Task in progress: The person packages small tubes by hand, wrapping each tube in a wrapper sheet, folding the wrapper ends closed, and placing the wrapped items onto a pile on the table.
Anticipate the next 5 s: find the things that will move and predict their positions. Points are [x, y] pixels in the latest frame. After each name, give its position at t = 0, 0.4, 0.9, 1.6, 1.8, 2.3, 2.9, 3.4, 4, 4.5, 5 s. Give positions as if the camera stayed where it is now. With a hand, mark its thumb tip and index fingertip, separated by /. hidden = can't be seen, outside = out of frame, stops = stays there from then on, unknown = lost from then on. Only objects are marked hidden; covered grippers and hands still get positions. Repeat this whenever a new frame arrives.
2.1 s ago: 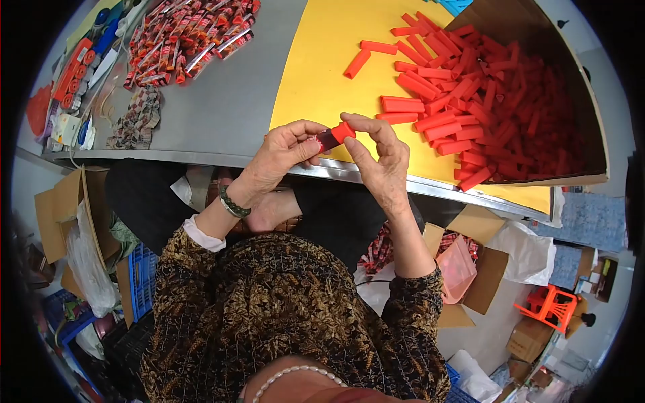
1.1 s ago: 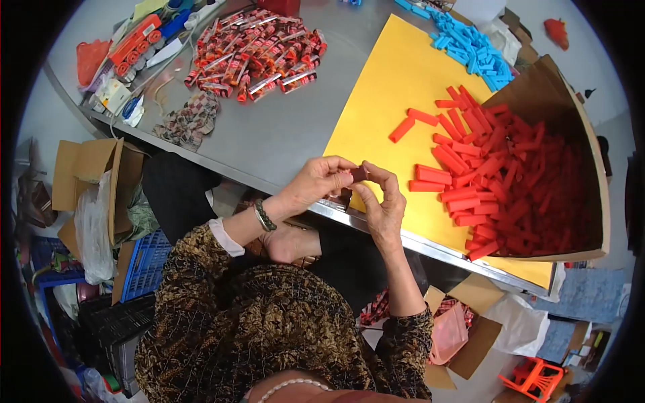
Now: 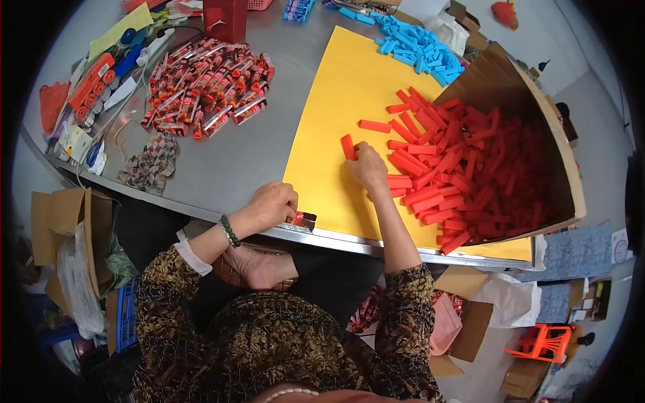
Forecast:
red plastic tube: [349, 148] [341, 160] [344, 187] [335, 188] [337, 195] [335, 201] [339, 218] [342, 208] [328, 203] [332, 205] hidden
printed wrapper sleeve: [300, 219] [302, 215] [305, 201] [293, 197] [290, 195] [299, 196] [307, 210] [313, 208] [312, 208] [320, 208] [313, 204]
left hand: [292, 214]/[291, 209] [293, 202]/[295, 201] [305, 202]/[301, 204] [299, 202]/[293, 203] [298, 203]/[288, 203] [304, 207]/[291, 201] [301, 206]/[297, 200] [316, 215]/[318, 205] [314, 212]/[319, 201] [317, 213]/[321, 200] [313, 208]/[317, 199]
right hand: [350, 160]/[361, 151] [345, 167]/[353, 162] [340, 191]/[348, 178] [320, 197]/[335, 185] [327, 202]/[336, 195] [330, 208]/[340, 194] [332, 225]/[340, 208] [337, 214]/[350, 193] [329, 219]/[346, 192] [327, 216]/[337, 201] [324, 209]/[329, 199]

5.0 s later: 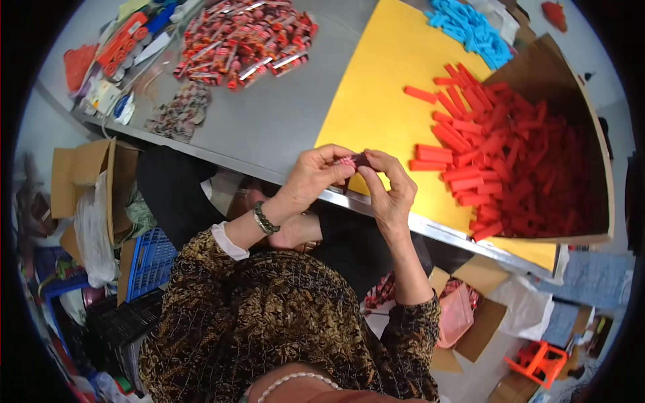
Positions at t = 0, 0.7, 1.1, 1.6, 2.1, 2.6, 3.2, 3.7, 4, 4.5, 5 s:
red plastic tube: [434, 155] [434, 155] [431, 157] [420, 152] [415, 152] [394, 157] [395, 165] [390, 159] [392, 156] [383, 169] [375, 163]
printed wrapper sleeve: [333, 179] [333, 179] [344, 178] [344, 172] [344, 163] [345, 158] [345, 161] [342, 155] [343, 156] [347, 170] [358, 169]
red plastic tube: [433, 148] [433, 148] [431, 150] [421, 145] [416, 142] [426, 146] stops
left hand: [351, 167]/[356, 158] [266, 20]/[255, 7] [332, 177]/[333, 167] [330, 165]/[329, 160] [332, 157]/[329, 154] [338, 159]/[335, 162] [341, 164]/[339, 164] [346, 162]/[332, 161] [345, 166]/[333, 162] [348, 180]/[348, 165] [359, 178]/[362, 164]
right hand: [362, 169]/[369, 158] [367, 169]/[372, 159] [438, 158]/[438, 144] [419, 162]/[423, 151] [413, 156]/[415, 148] [392, 159]/[392, 142] [399, 164]/[406, 155] [410, 161]/[417, 154] [406, 165]/[417, 158] [399, 166]/[403, 158] [370, 173]/[387, 157]

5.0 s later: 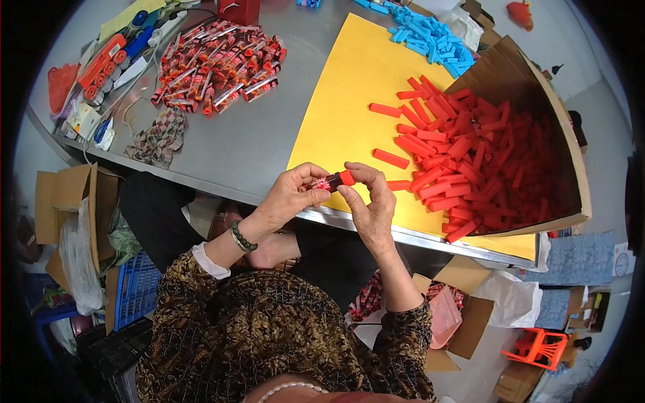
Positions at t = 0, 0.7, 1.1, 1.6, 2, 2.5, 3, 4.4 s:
red plastic tube: [343, 178] [337, 177] [332, 175] [320, 170] hidden hidden hidden hidden
printed wrapper sleeve: [326, 183] [325, 180] [321, 179] [309, 175] [210, 63] hidden hidden hidden
left hand: [329, 193]/[331, 180] [324, 189]/[327, 176] [323, 189]/[325, 175] [308, 183]/[311, 170] [216, 70]/[207, 52] [245, 169]/[237, 165] unknown
right hand: [339, 188]/[354, 171] [331, 188]/[340, 176] [331, 188]/[339, 176] [320, 184]/[326, 167] [335, 201]/[337, 191] [329, 202]/[331, 198] stops

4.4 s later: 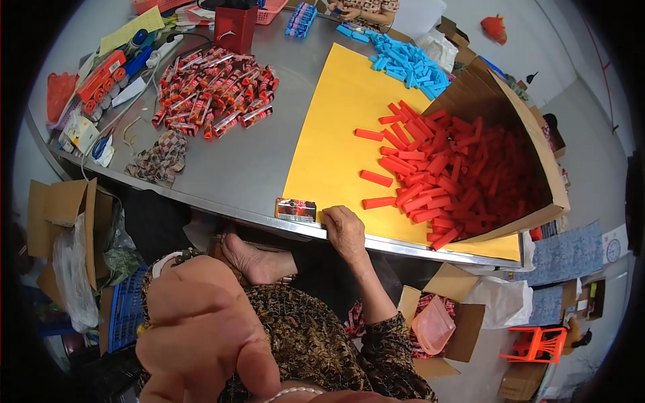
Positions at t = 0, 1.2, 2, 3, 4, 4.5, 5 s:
left hand: [240, 376]/outside [307, 257]/[315, 269] [304, 229]/[309, 215] [301, 227]/[304, 215] stops

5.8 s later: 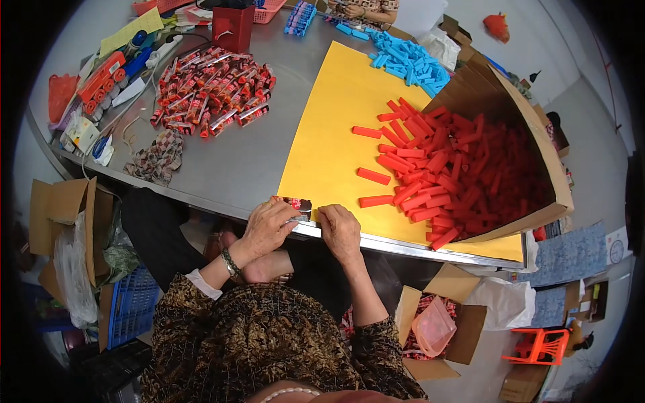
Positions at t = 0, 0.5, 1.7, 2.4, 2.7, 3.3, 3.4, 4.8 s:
red plastic tube: [376, 200] [376, 200] [376, 200] [376, 200] [376, 200] [376, 200] [376, 200] [357, 205]
left hand: [295, 224]/[297, 215] [295, 224]/[296, 215] [295, 225]/[297, 215] [296, 224]/[296, 215] [296, 224]/[297, 216] [297, 223]/[297, 216] [297, 223]/[296, 215] [292, 199]/[294, 198]
right hand: [321, 214]/[324, 212] [322, 215]/[323, 211] [321, 215]/[324, 212] [322, 215]/[324, 212] [321, 215]/[324, 212] [322, 215]/[324, 213] [323, 215]/[324, 213] [359, 212]/[364, 203]

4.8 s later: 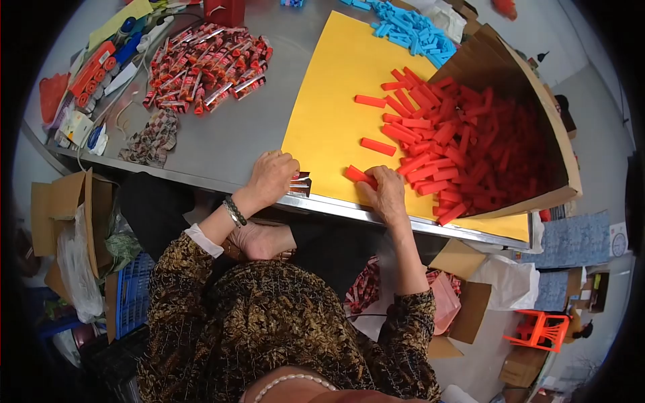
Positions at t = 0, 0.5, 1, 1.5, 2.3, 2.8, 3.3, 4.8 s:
red plastic tube: [361, 177] [352, 172] [351, 171] [338, 174] [331, 179] [327, 174] [335, 172] [326, 180]
printed wrapper sleeve: [296, 182] [294, 183] [294, 184] [297, 168] [300, 173] [296, 172] [299, 174] [301, 183]
left hand: [292, 172]/[293, 171] [287, 177]/[284, 176] [280, 188]/[281, 183] [298, 176]/[293, 178] [303, 184]/[293, 183] [300, 184]/[291, 181] [298, 188]/[288, 182] [306, 190]/[309, 176]
right hand: [363, 184]/[368, 175] [350, 175]/[358, 163] [352, 173]/[355, 157] [340, 173]/[348, 161] [319, 182]/[332, 165] [314, 186]/[331, 172] [332, 181]/[340, 165] [329, 189]/[344, 169]

